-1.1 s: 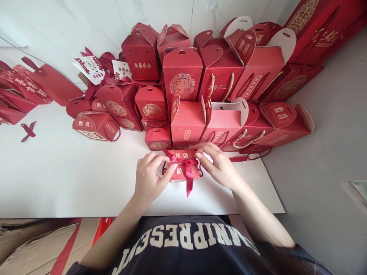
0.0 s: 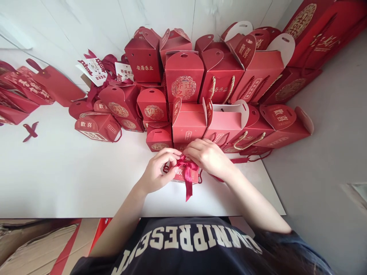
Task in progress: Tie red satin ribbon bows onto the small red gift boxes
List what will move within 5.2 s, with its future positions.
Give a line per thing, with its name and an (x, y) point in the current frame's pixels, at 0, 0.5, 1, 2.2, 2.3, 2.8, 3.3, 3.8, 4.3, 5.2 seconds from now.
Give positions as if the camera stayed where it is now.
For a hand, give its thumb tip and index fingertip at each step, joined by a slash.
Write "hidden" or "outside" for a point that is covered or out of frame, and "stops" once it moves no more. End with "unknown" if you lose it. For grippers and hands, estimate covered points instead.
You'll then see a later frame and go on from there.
left hand: (176, 168)/(174, 169) (179, 161)/(173, 164) (171, 160)/(176, 151) (178, 172)/(173, 169) (178, 168)/(175, 169) (179, 159)/(173, 167) (171, 156)/(171, 153) (170, 162)/(173, 162) (175, 157)/(164, 163) (172, 160)/(167, 169)
right hand: (190, 154)/(185, 156) (194, 180)/(190, 180) (196, 182)/(191, 180) (193, 157)/(195, 159) (187, 166)/(193, 165) (191, 176)/(193, 178) (188, 197)/(190, 189) (190, 165)/(193, 165) (189, 159)/(193, 167) (192, 159)/(194, 166)

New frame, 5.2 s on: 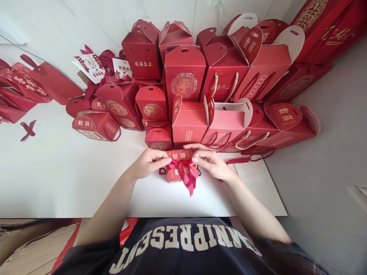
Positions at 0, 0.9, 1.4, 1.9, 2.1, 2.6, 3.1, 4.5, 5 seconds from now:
small red gift box with gold characters: (181, 167) (180, 169) (179, 165) (179, 166) (178, 168) (177, 170) (178, 171) (71, 171) (33, 158)
red satin ribbon bow: (183, 167) (182, 172) (182, 168) (181, 170) (181, 171) (180, 169) (177, 170) (69, 165) hidden
left hand: (172, 160)/(166, 170) (175, 168)/(162, 170) (172, 162)/(166, 170) (175, 160)/(164, 170) (175, 160)/(164, 170) (169, 162)/(176, 155) (176, 197)/(179, 199) (78, 179)/(63, 160) unknown
right hand: (193, 159)/(194, 167) (192, 162)/(198, 170) (194, 162)/(197, 171) (193, 162)/(199, 169) (193, 163)/(200, 170) (199, 164)/(195, 162) (194, 167)/(192, 161) (203, 158)/(202, 160) (199, 161)/(197, 165)

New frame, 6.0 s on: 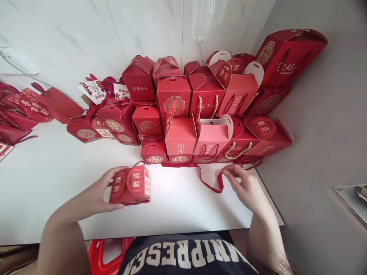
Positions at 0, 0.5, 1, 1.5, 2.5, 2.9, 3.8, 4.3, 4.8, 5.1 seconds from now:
small red gift box with gold characters: (131, 186) (170, 177) (168, 187) (168, 187) (168, 187) (168, 187) (170, 177) stops
red satin ribbon: (220, 180) (201, 172) (191, 179) (189, 180) (180, 175) (170, 194) (182, 175) (183, 173) (177, 175) (176, 175)
left hand: (125, 199)/(127, 168) (167, 196)/(164, 156) (202, 179)/(204, 178) (183, 172)/(173, 179) (126, 178)/(127, 190) (179, 194)/(174, 202) (163, 173)/(165, 172) (168, 177)/(169, 174) stops
right hand: (225, 172)/(224, 175) (202, 169)/(201, 172) (198, 169)/(195, 163) (210, 168)/(208, 164) (239, 167)/(238, 167) (180, 190)/(167, 184) (188, 172)/(192, 186) (190, 176)/(195, 187) (182, 176)/(187, 189) (181, 175)/(186, 191)

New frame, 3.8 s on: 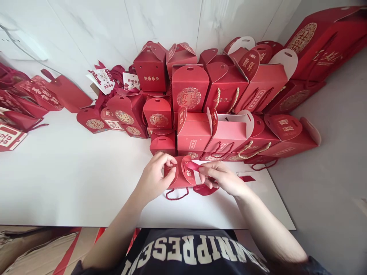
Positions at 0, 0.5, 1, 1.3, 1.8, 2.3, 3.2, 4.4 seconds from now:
small red gift box with gold characters: (180, 173) (180, 172) (180, 173) (179, 172) (179, 173) (177, 173) (172, 175) (176, 176)
red satin ribbon: (198, 172) (198, 171) (193, 173) (192, 172) (196, 183) (180, 171) (167, 168) (156, 167)
left hand: (173, 168)/(175, 167) (178, 172)/(179, 169) (178, 170)/(181, 172) (176, 170)/(179, 172) (176, 168)/(182, 169) (172, 168)/(175, 174) (157, 171)/(159, 160) (85, 166)/(90, 167)
right hand: (199, 169)/(203, 183) (201, 173)/(207, 184) (192, 173)/(197, 185) (191, 170)/(197, 187) (188, 171)/(194, 187) (186, 167)/(180, 162) (171, 165)/(166, 158) (203, 179)/(201, 169)

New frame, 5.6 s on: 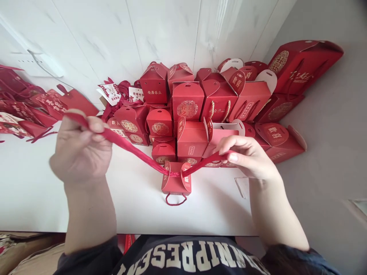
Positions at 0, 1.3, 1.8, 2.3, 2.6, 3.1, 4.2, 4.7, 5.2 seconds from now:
small red gift box with gold characters: (177, 179) (177, 179) (177, 179) (185, 185) (187, 184) (189, 183) (190, 184) (186, 185) (186, 187)
red satin ribbon: (166, 171) (184, 142) (182, 141) (192, 151) (203, 152) (197, 152) (202, 151) (172, 138) (176, 160)
left hand: (92, 128)/(82, 118) (196, 117)/(191, 115) (186, 115)/(183, 115) (197, 197)/(193, 179) (192, 184)/(193, 173) (191, 189)/(191, 170) (190, 182)/(193, 181) (189, 186)/(180, 186) (189, 185)/(184, 187)
right hand: (223, 155)/(220, 155) (193, 127)/(193, 135) (189, 125)/(197, 137) (202, 125)/(208, 141) (218, 130)/(221, 143) (208, 136)/(209, 144) (215, 128)/(220, 142) (193, 167)/(184, 159) (191, 180)/(189, 175)

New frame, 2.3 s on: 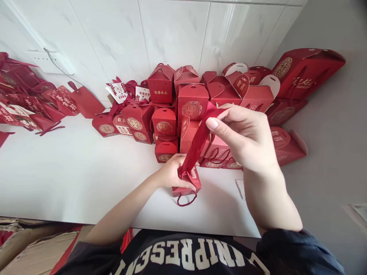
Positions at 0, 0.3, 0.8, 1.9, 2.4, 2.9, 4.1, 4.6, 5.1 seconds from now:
red satin ribbon: (197, 145) (207, 147) (202, 147) (206, 146) (177, 135) (179, 158) (198, 184) (205, 156) (160, 149)
left hand: (198, 194)/(195, 176) (193, 181)/(195, 171) (192, 186)/(192, 168) (191, 179)/(194, 179) (190, 183)/(182, 183) (191, 182)/(186, 184) (191, 181)/(184, 182) (190, 174)/(189, 182) (188, 175)/(190, 174)
right hand: (208, 122)/(212, 137) (222, 127)/(225, 140) (212, 132)/(213, 140) (220, 125)/(224, 138) (196, 163)/(188, 155) (193, 178)/(190, 172) (207, 173)/(210, 187) (207, 146)/(211, 168) (158, 156)/(159, 168)

